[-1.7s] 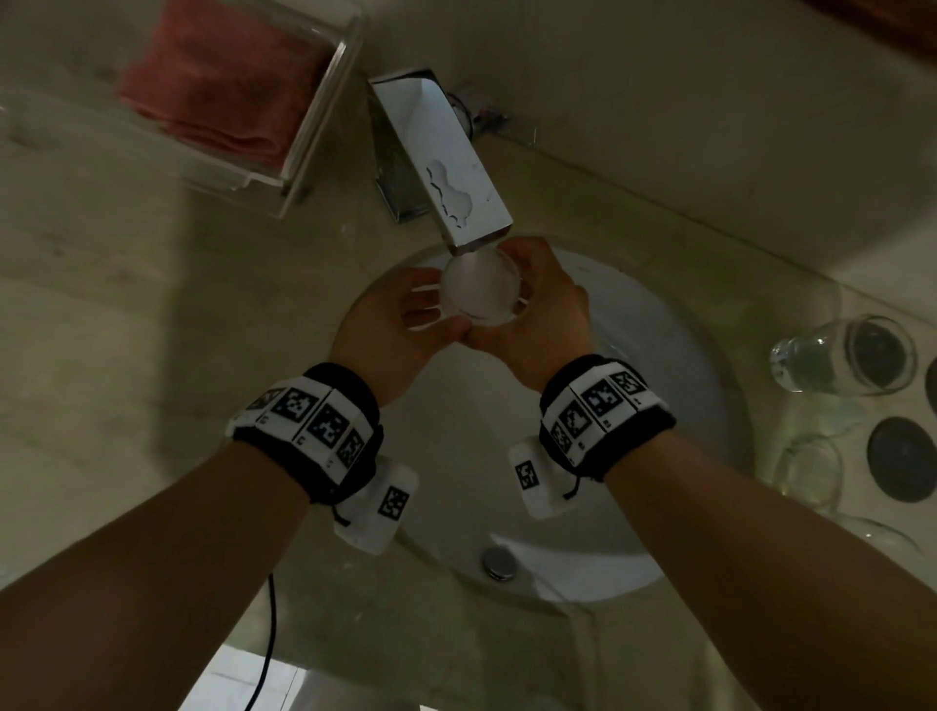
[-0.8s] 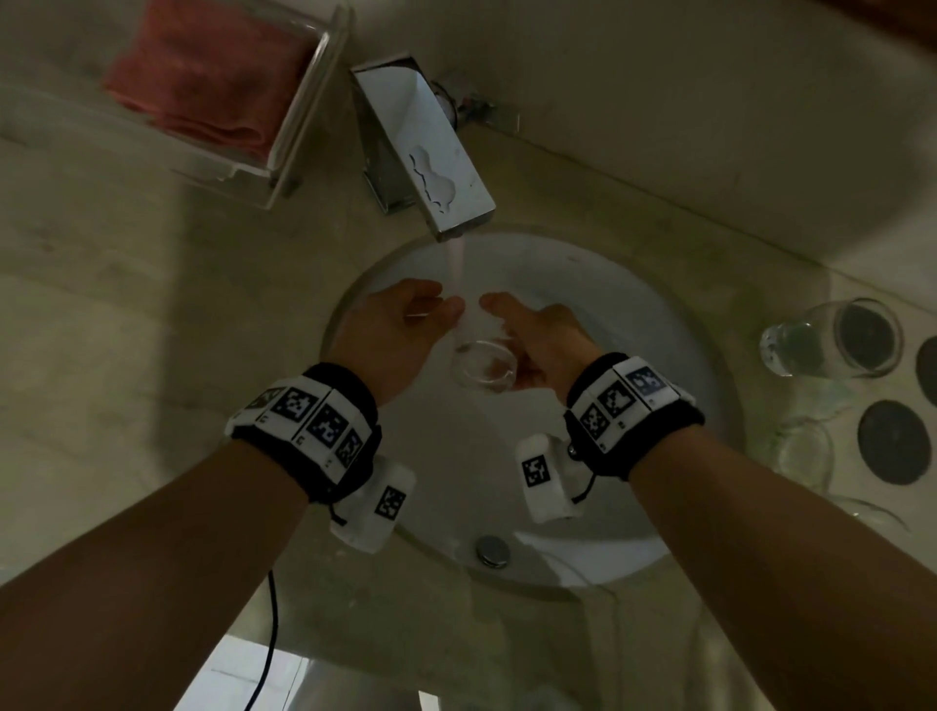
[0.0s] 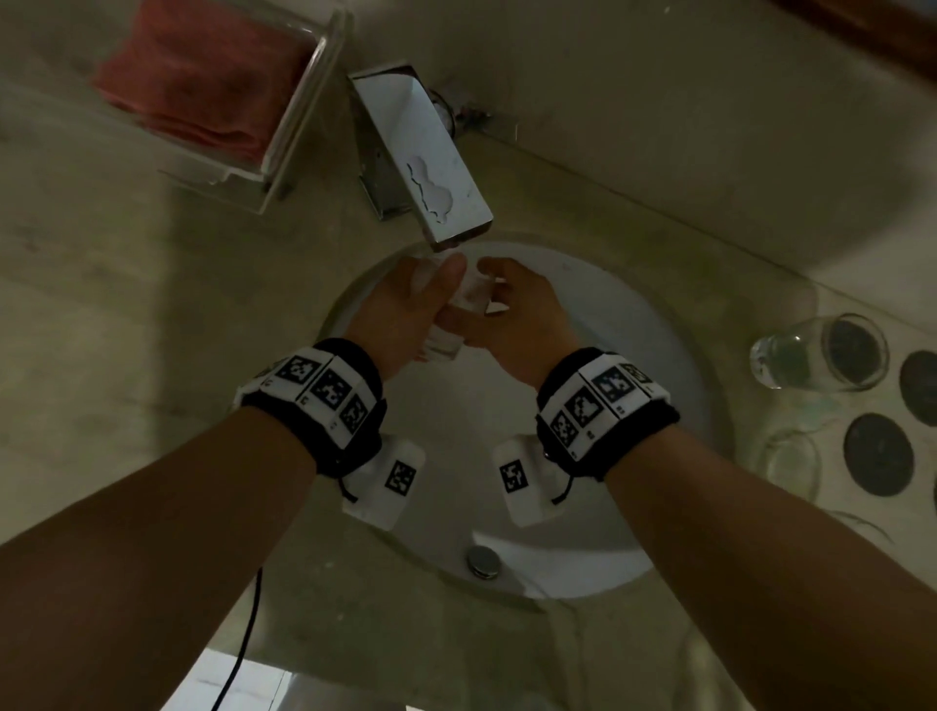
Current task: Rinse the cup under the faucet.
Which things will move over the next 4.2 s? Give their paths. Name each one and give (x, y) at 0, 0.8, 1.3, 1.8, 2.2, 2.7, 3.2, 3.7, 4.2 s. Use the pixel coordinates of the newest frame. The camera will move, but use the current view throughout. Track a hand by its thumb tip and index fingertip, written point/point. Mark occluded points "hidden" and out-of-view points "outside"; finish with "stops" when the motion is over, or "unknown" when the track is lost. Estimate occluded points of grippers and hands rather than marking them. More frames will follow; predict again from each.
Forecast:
clear drinking glass: (452, 305) (458, 295) (464, 294) (465, 341) (486, 375) (602, 380) (888, 393) (860, 447) (837, 445)
left hand: (458, 254)/(469, 283) (436, 274)/(451, 278) (496, 308)/(479, 261) (477, 287)/(477, 318) (517, 312)/(492, 368) (668, 310)/(614, 368) (825, 330)/(849, 337) (803, 401)/(826, 316) (833, 395)/(829, 309)
right hand: (419, 303)/(473, 266) (454, 292)/(455, 273) (445, 332)/(488, 239) (452, 314)/(475, 331) (494, 313)/(503, 363) (645, 307)/(625, 365) (888, 418)/(935, 371) (848, 493)/(899, 417) (825, 493)/(878, 426)

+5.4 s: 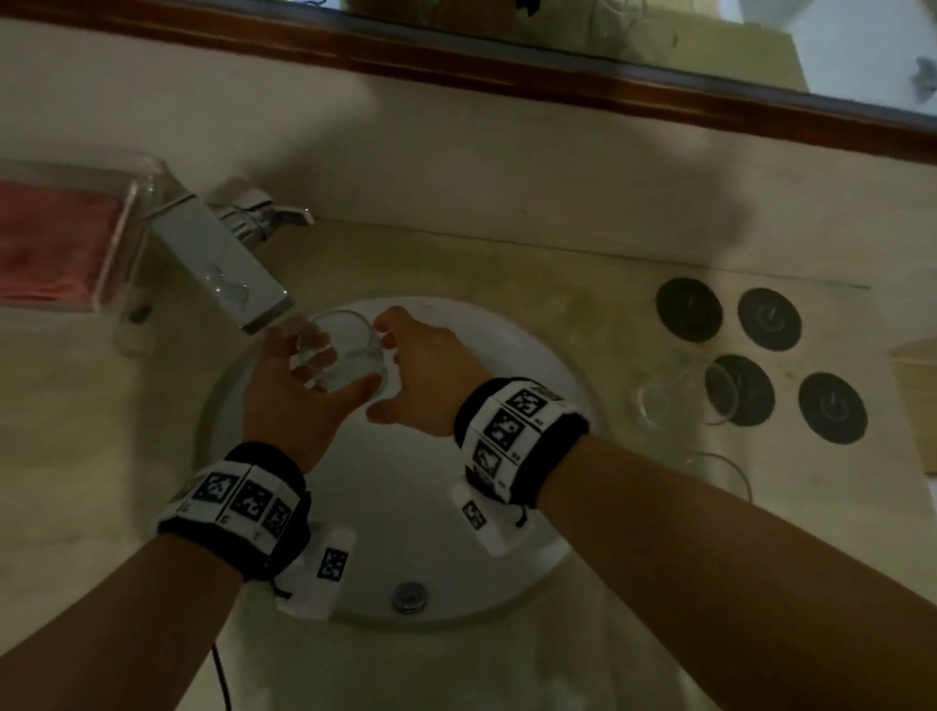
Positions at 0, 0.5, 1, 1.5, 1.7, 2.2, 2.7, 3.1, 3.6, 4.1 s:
clear drinking glass: (341, 353) (317, 351) (331, 348) (352, 400) (368, 412) (337, 391) (318, 351) (312, 350) (323, 393) (336, 406)
left hand: (374, 378)/(323, 335) (345, 372)/(294, 324) (342, 368)/(313, 325) (328, 349)/(333, 375) (318, 351)/(311, 357) (296, 355)/(301, 360) (282, 370)/(282, 342) (273, 366)/(277, 338) (274, 370)/(285, 359) (275, 374)/(281, 365)
right hand: (366, 416)/(379, 331) (328, 404)/(343, 329) (321, 396)/(342, 319) (316, 386)/(364, 384) (332, 378)/(364, 399) (294, 388)/(352, 365) (301, 394)/(332, 319) (284, 397)/(320, 316) (292, 386)/(323, 381) (309, 372)/(330, 399)

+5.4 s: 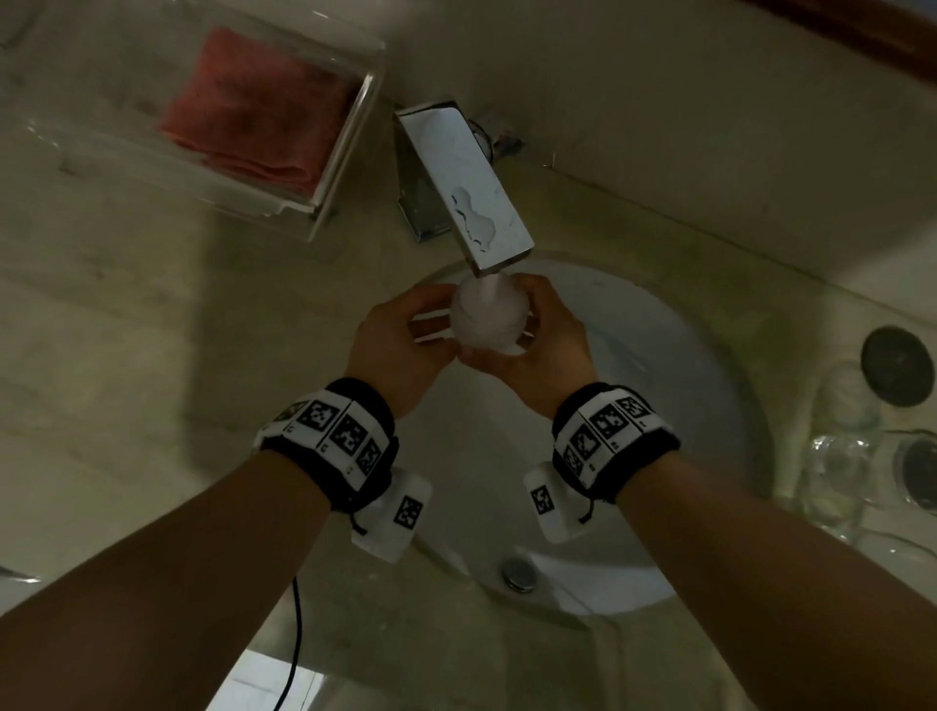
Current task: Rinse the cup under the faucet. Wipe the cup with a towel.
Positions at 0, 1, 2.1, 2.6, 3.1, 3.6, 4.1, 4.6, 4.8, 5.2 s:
clear drinking glass: (489, 312) (502, 328) (481, 311) (475, 334) (489, 371) (476, 380) (484, 369) (518, 405) (539, 425) (577, 384)
left hand: (459, 338)/(456, 294) (478, 291)/(481, 277) (519, 347)/(491, 303) (518, 350)/(480, 309) (496, 415)/(483, 332) (460, 414)/(487, 336) (498, 432)/(492, 336) (487, 435)/(550, 355) (495, 439)/(581, 373) (571, 468)/(583, 308)
right hand: (460, 347)/(501, 287) (480, 333)/(517, 309) (459, 297)/(482, 272) (532, 237)/(530, 231) (527, 178)/(545, 150) (531, 181)/(541, 149) (547, 207)/(529, 160) (626, 320)/(625, 301) (657, 362)/(650, 340) (650, 363)/(640, 342)

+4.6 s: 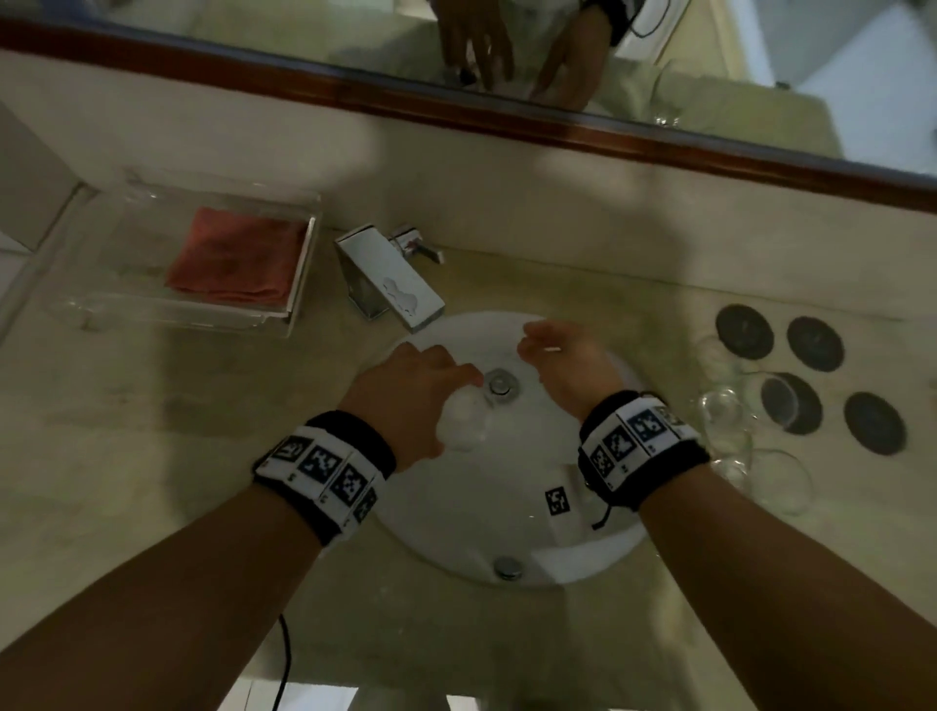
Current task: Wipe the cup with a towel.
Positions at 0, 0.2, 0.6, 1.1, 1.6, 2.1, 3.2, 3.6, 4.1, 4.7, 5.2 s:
clear drinking glass: (463, 416) (477, 424) (486, 383) (287, 338) (72, 314) (45, 308) (365, 118) (517, 144) (640, 194) (619, 206) (582, 192)
red cloth towel: (239, 257) (239, 257) (239, 257) (239, 257) (239, 257) (222, 246) (473, 229) (559, 300) (613, 298) (591, 289) (577, 286)
left hand: (445, 443)/(477, 375) (449, 443)/(497, 381) (497, 440)/(478, 334) (354, 370)/(277, 292) (138, 334)/(46, 273) (104, 327)/(10, 268) (441, 175)/(368, 92) (592, 186)/(507, 100) (727, 214)/(674, 152) (584, 171)/(632, 196) (660, 160)/(626, 172)
right hand: (521, 339)/(522, 327) (545, 361)/(542, 349) (534, 360)/(527, 349) (390, 273)/(386, 263) (200, 269)/(205, 256) (210, 278)/(210, 286) (510, 69)/(482, 116) (615, 198)/(613, 148) (805, 82)/(603, 154) (777, 69)/(594, 142) (729, 117)/(578, 146)

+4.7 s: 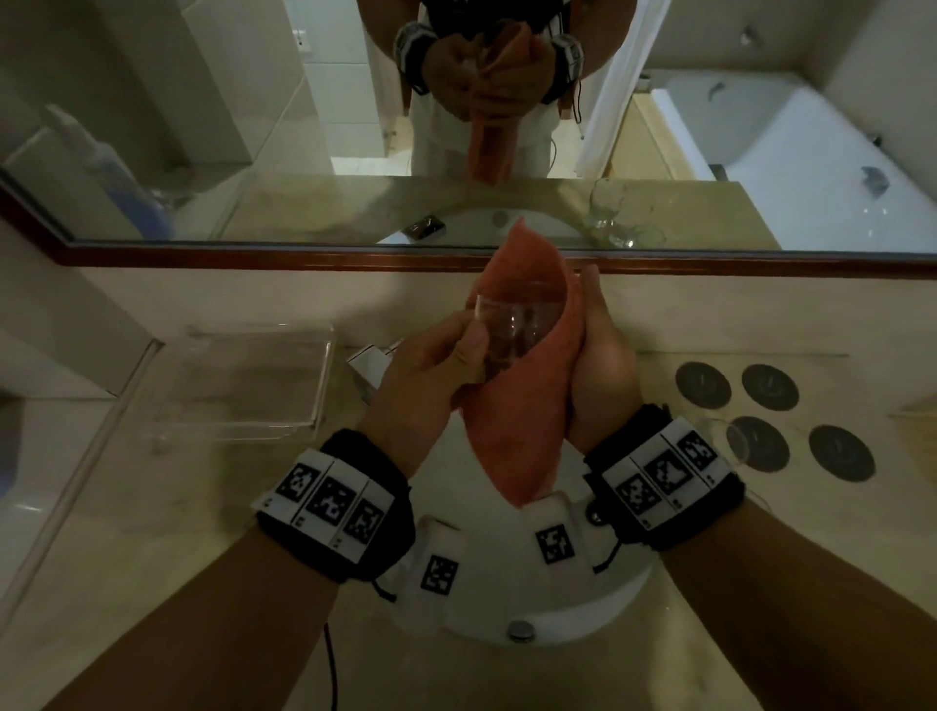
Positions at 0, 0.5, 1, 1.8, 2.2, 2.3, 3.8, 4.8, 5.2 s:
clear drinking glass: (514, 331) (488, 326) (508, 321) (512, 319) (508, 337) (510, 337) (607, 296) (526, 403) (503, 378)
red cloth towel: (523, 378) (512, 378) (523, 372) (516, 372) (514, 373) (518, 370) (585, 358) (563, 355) (544, 388)
left hand: (484, 317)/(518, 326) (511, 316)/(518, 308) (527, 326)/(511, 329) (545, 323)/(544, 311) (514, 304)/(510, 332) (506, 279)/(517, 318) (685, 334)/(618, 306) (565, 348)/(562, 368) (570, 355)/(530, 356)
right hand: (570, 259)/(503, 287) (567, 274)/(487, 296) (589, 282)/(507, 296) (587, 265)/(508, 296) (582, 263)/(508, 318) (592, 264)/(516, 315) (703, 226)/(610, 278) (579, 248)/(552, 332) (570, 341)/(488, 388)

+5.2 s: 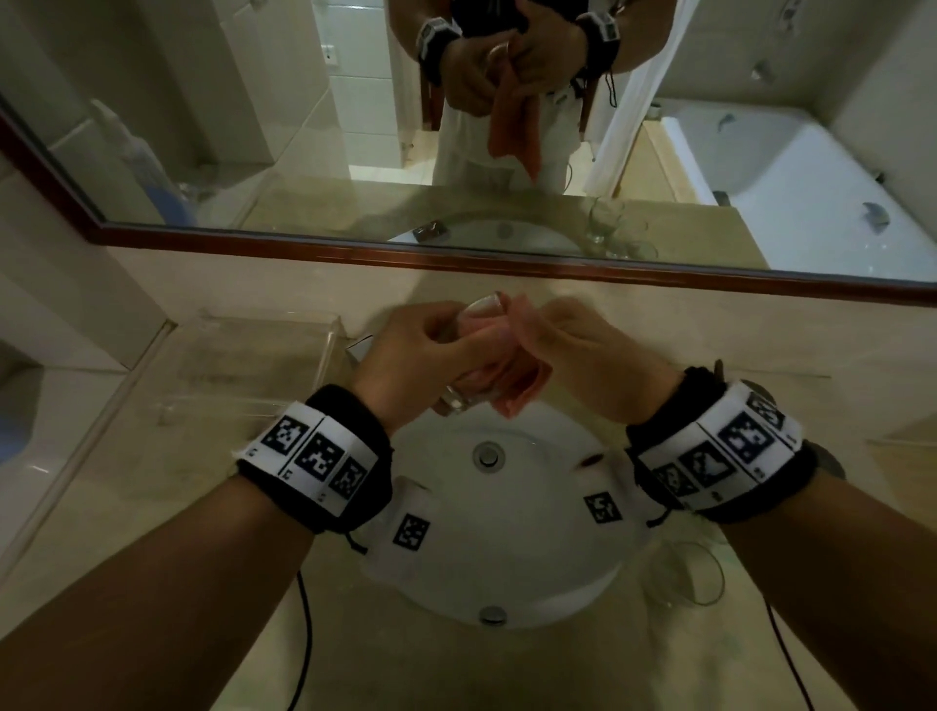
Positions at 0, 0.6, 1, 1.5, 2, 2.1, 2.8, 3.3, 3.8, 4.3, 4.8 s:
clear drinking glass: (474, 352) (466, 330) (449, 376) (467, 323) (483, 331) (490, 322) (501, 340) (504, 347) (558, 325) (542, 354) (566, 367)
red cloth towel: (512, 367) (496, 366) (481, 390) (507, 389) (515, 385) (520, 380) (532, 400) (517, 381) (599, 405) (580, 411) (582, 372)
left hand: (530, 331)/(502, 338) (509, 360)/(481, 306) (482, 320)/(485, 342) (472, 347)/(464, 308) (477, 298)/(474, 280) (482, 322)/(476, 266) (497, 338)/(498, 285) (482, 275)/(507, 332) (548, 332)/(546, 306) (547, 341)/(533, 302) (544, 324)/(556, 355)
right hand: (516, 306)/(459, 359) (511, 281)/(465, 343) (466, 444)/(454, 406) (491, 421)/(466, 355) (490, 410)/(474, 355) (499, 404)/(477, 342) (505, 420)/(492, 360) (511, 413)/(490, 378) (580, 407)/(548, 346) (566, 412)/(538, 377) (596, 410)/(576, 396)

